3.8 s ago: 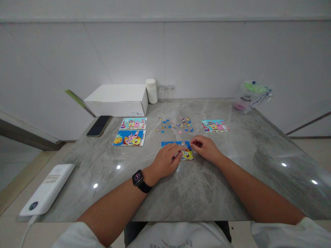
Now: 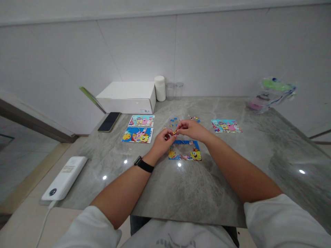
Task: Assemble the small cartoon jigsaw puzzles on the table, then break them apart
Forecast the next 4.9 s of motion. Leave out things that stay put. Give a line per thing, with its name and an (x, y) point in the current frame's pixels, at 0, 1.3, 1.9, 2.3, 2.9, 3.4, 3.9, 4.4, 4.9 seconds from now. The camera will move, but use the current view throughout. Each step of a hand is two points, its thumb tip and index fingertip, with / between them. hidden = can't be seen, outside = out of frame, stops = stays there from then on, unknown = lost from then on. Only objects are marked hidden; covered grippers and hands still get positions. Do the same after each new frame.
pink and yellow jigsaw piece: (175, 133) (176, 142) (177, 145) (179, 145) (178, 147) (175, 152) stops
left hand: (176, 136)/(174, 136) (175, 140)/(174, 142) (170, 148)/(174, 147) (169, 148)/(172, 147) (171, 153)/(172, 151) (174, 158)/(171, 154) stops
right hand: (177, 132)/(176, 131) (180, 143)/(178, 143) (180, 147)/(176, 146) (181, 146)/(177, 145) (179, 147)/(177, 147) (178, 151)/(177, 152) (179, 152)/(177, 152) (178, 152)/(176, 152) (177, 152)/(173, 151)

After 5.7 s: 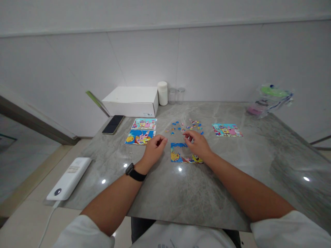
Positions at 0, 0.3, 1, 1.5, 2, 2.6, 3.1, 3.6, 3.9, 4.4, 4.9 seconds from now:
blue and yellow jigsaw piece: hidden hidden hidden hidden hidden (201, 129) (192, 129) (175, 145) (176, 144) (176, 146) (174, 150)
left hand: (167, 139)/(165, 144) (163, 136)/(163, 141) (163, 135)/(164, 138) (162, 136)/(164, 139) (163, 137)/(165, 140) (164, 136)/(167, 140) (167, 139)/(168, 141) (173, 145)/(172, 148) (172, 145)/(171, 147) (174, 149)/(174, 151) (171, 154)/(172, 152)
right hand: (186, 139)/(182, 136) (195, 132)/(192, 128) (214, 120)/(214, 117) (208, 130)/(203, 127) (205, 130)/(203, 129) (201, 130)/(201, 130) (193, 131)/(192, 130) (177, 145)/(177, 146) (178, 144)/(177, 143) (178, 145)/(177, 146) (178, 150)/(175, 150)

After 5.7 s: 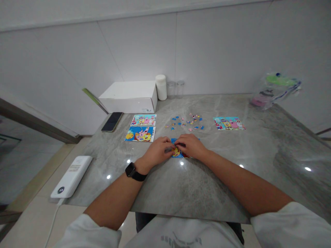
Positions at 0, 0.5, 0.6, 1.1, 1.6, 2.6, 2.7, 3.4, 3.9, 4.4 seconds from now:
left hand: (174, 152)/(176, 150) (173, 152)/(176, 151) (173, 152)/(176, 151) (174, 152)/(176, 152) (174, 152)/(176, 152) (171, 142)/(172, 142) (170, 139)/(171, 138) (160, 132)/(161, 129) stops
right hand: (177, 146)/(174, 146) (178, 146)/(175, 147) (178, 146)/(175, 146) (179, 146)/(177, 147) (178, 146)/(176, 147) (186, 134)/(184, 135) (187, 133)/(184, 134) (190, 129)/(187, 127) (196, 119)/(194, 118) (190, 130)/(186, 130)

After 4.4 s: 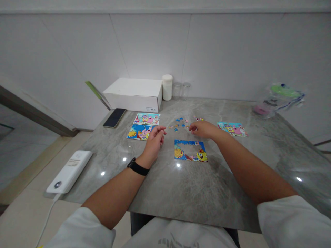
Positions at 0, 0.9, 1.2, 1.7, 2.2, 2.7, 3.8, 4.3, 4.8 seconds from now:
left hand: (164, 131)/(165, 129) (165, 132)/(166, 130) (166, 132)/(166, 130) (167, 132)/(167, 131) (167, 132)/(167, 131) (167, 133)/(167, 131) (166, 132)/(168, 131) (173, 139)/(175, 135) (174, 143)/(176, 136)
right hand: (193, 133)/(189, 132) (182, 129)/(180, 129) (183, 128)/(180, 128) (183, 129)/(178, 130) (197, 123)/(193, 122) (185, 126)/(184, 124) (186, 132)/(183, 131) (188, 131)/(185, 131) (188, 134)/(184, 135)

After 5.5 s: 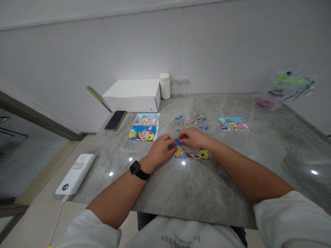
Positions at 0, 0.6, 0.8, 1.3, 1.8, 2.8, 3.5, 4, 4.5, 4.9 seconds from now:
left hand: (176, 149)/(177, 147) (177, 149)/(177, 147) (176, 149)/(177, 147) (176, 149)/(177, 146) (177, 149)/(179, 145) (176, 149)/(179, 146) (174, 143)/(176, 143) (173, 140)/(175, 142) stops
right hand: (181, 141)/(179, 141) (181, 142)/(178, 142) (181, 142)/(178, 142) (181, 142)/(178, 142) (182, 139)/(179, 139) (181, 141)/(179, 141) (185, 129)/(184, 130) (208, 110)/(207, 110) (215, 106)/(214, 107) (215, 115)/(213, 113)

